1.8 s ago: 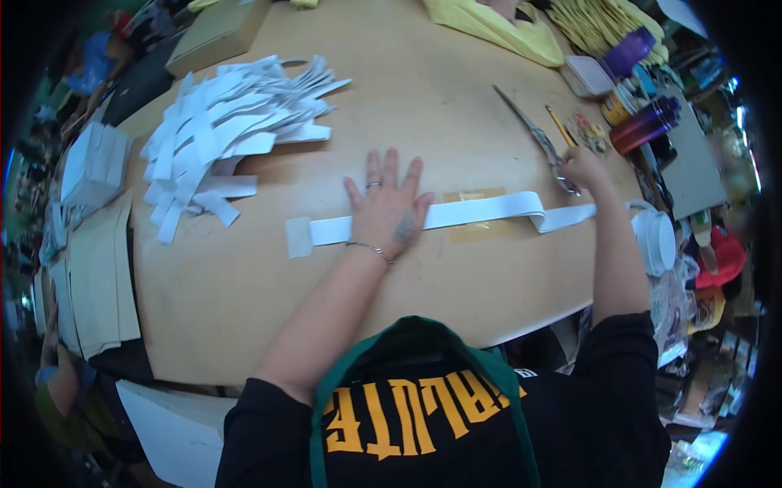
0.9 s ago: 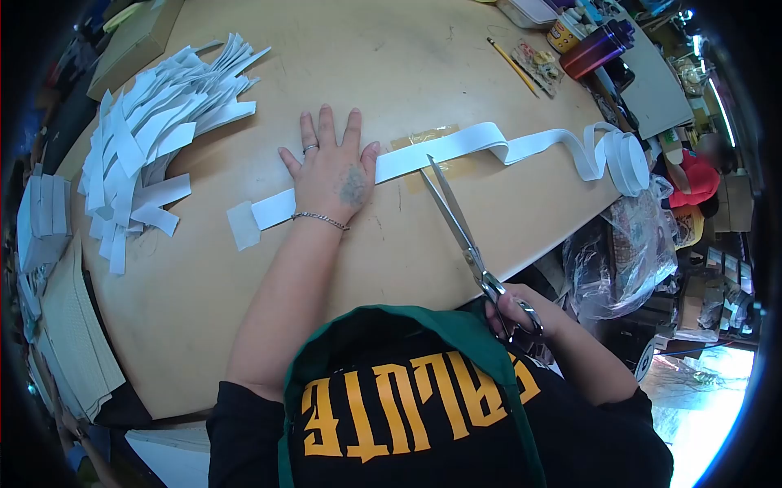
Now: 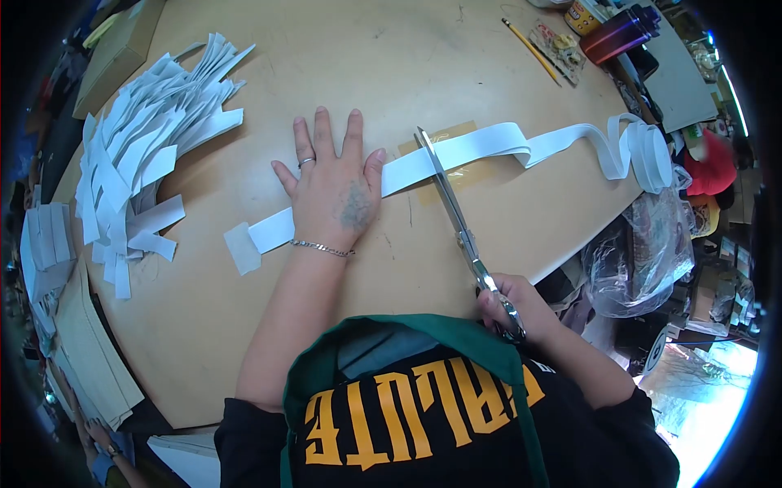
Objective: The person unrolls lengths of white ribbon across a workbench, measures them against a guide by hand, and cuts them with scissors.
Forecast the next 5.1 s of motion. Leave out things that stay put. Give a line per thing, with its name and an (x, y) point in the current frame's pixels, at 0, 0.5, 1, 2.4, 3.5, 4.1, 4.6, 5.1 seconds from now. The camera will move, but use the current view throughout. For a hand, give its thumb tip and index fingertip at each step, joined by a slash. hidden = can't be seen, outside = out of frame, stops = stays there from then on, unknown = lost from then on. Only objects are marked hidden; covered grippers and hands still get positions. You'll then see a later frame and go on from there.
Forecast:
large steel scissors: (469, 248) (467, 240) (467, 241) (502, 47) stops
long white ribbon on a roll: (499, 138) (503, 132) (510, 131) (565, 144) (535, 150) (535, 150) (554, 149) (568, 204)
short white ribbon piece: hidden hidden hidden hidden (344, 199) (346, 241) hidden hidden
right hand: (473, 294)/(481, 314) (471, 296)/(473, 310) (463, 295)/(472, 310) (470, 150)/(458, 135) (408, 178)/(411, 155) (405, 232)/(412, 202) (448, 166)/(448, 158) (424, 244)/(440, 217)

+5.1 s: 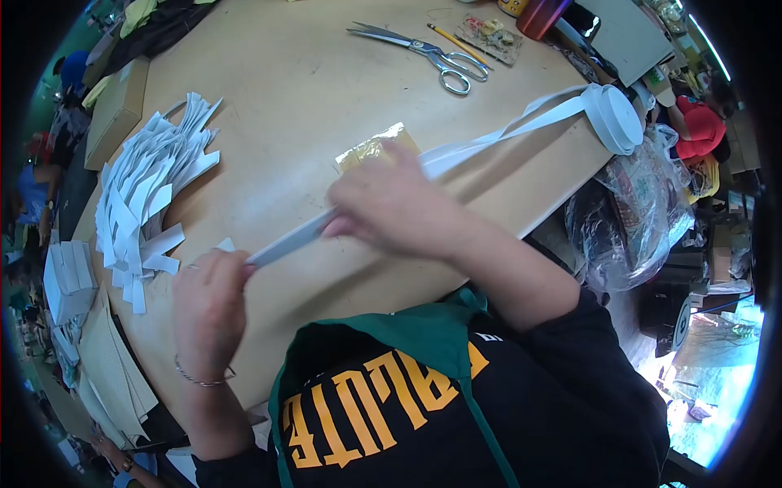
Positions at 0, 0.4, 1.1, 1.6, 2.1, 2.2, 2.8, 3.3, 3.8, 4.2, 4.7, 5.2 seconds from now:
long white ribbon on a roll: (440, 160) (411, 181) (384, 215) (160, 418) (362, 170) (381, 151) (379, 159) (357, 175) (342, 188) (338, 187) (314, 193) (307, 192)
left hand: (241, 270)/(242, 267) (158, 338)/(157, 341) (139, 384)/(136, 384) (110, 408)/(104, 404) (167, 266)/(164, 271) (210, 254)/(205, 260) (272, 239)/(267, 238) (252, 248)/(250, 240) (247, 252)/(245, 241) (227, 275)/(215, 269) (238, 268)/(231, 270) (238, 268)/(233, 270)
right hand: (342, 226)/(350, 202) (572, 129)/(598, 99) (576, 121)/(574, 71) (255, 352)/(246, 336) (564, 119)/(571, 115) (569, 96)/(576, 92) (285, 234)/(288, 220) (282, 226)/(293, 222) (247, 242)/(247, 234) (251, 241)/(252, 230) stops

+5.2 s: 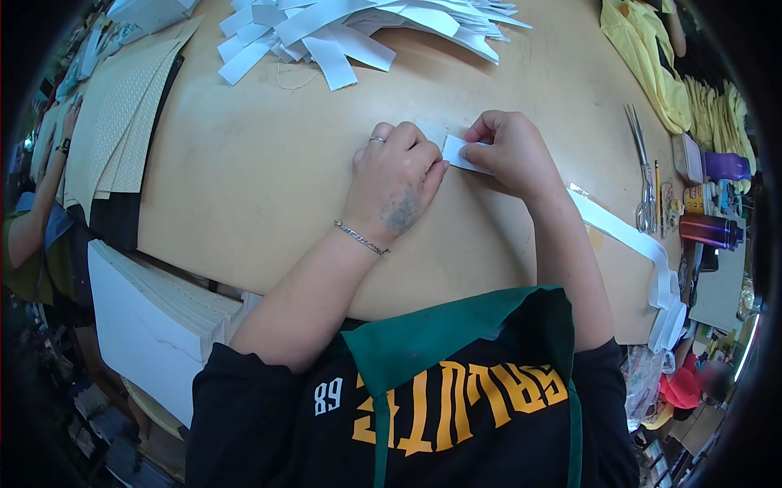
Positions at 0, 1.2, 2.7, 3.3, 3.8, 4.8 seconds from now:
large steel scissors: (645, 171) (645, 171) (645, 171) (645, 180) (643, 293) (583, 298)
long white ribbon on a roll: (595, 215) (615, 227) (606, 218) (639, 239) (634, 237) hidden
left hand: (436, 167)/(432, 165) (458, 183)/(499, 171) (565, 189)/(568, 147) stops
right hand: (471, 152)/(474, 146) (586, 211)/(589, 203) (598, 225)/(606, 219) (642, 212)/(646, 215) (620, 322)/(613, 326) (572, 320)/(542, 348)

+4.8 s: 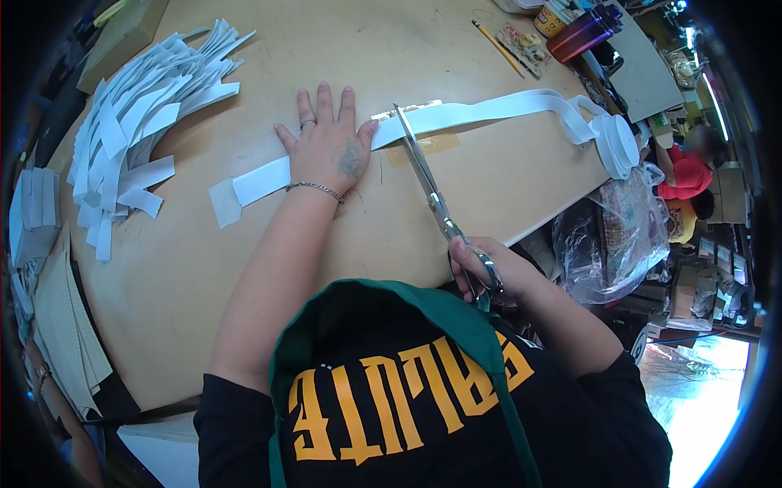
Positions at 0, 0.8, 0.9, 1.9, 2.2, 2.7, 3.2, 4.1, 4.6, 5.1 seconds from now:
large steel scissors: (440, 207) (435, 204) (435, 205) (509, 194) (501, 57) (463, 40) stops
long white ribbon on a roll: hidden hidden hidden (521, 99) (521, 99) (521, 99) (521, 99) (519, 109) (515, 102) (537, 98)
short white ribbon piece: hidden hidden hidden (280, 175) (283, 172) (287, 167) (280, 174) (261, 196) (110, 96) hidden
right hand: (448, 237)/(460, 278) (440, 239)/(454, 278) (441, 239)/(454, 278) (542, 252)/(524, 258) (510, 85)/(523, 89) (426, 149)/(408, 134) (400, 132)/(393, 116) (384, 147)/(370, 116) (426, 129)/(422, 114) (433, 124)/(435, 117)

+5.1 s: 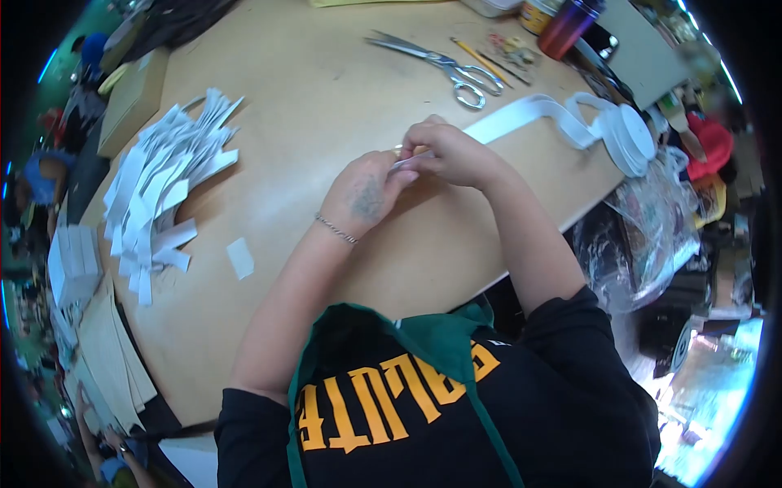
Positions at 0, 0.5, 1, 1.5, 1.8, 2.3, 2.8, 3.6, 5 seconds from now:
long white ribbon on a roll: (513, 116) (429, 194) (416, 219) (434, 215) (381, 236) (197, 415) (419, 192) (407, 227) (382, 204)
left hand: (411, 177)/(399, 166) (241, 271)/(241, 278) (161, 338)/(168, 342) (206, 332)/(212, 340) (189, 345)/(193, 352) (173, 407)/(168, 408) (259, 276)/(262, 280) (274, 272)/(281, 270) (240, 284)/(233, 277)
right hand: (409, 167)/(411, 159) (444, 191)/(455, 172) (538, 168)/(543, 159) (597, 141)/(591, 132) (595, 146)/(585, 130) (233, 394)/(241, 369) (594, 138)/(596, 124) (289, 258)/(296, 253) (257, 239)/(262, 232)

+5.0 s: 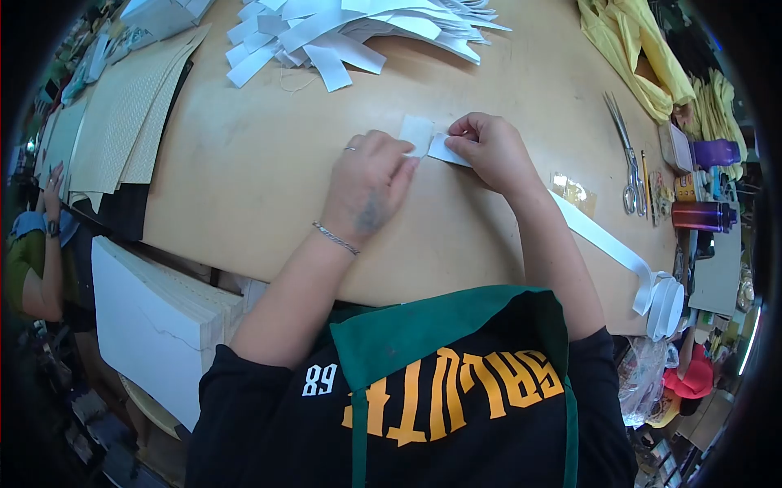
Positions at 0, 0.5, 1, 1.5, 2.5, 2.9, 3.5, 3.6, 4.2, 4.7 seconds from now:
long white ribbon on a roll: (580, 223) (568, 208) (563, 205) (569, 216) (572, 198) (571, 200) (590, 208) (589, 206) (593, 209) (602, 215)
left hand: (410, 160)/(409, 147) (422, 169)/(430, 157) (424, 168)/(430, 156) (425, 167)/(430, 155) (450, 172)/(484, 165) (450, 171)/(487, 166) (457, 175)/(492, 162) (498, 186)/(522, 168) (541, 176)/(548, 143) (542, 175)/(550, 143)
right hand: (453, 140)/(455, 139) (448, 147)/(443, 140) (451, 144)/(445, 136) (450, 144)/(445, 136) (583, 198)/(581, 194) (585, 203)/(586, 197) (515, 223)/(538, 194) (514, 223)/(537, 195) (543, 220)/(552, 200) (630, 197)/(636, 191)

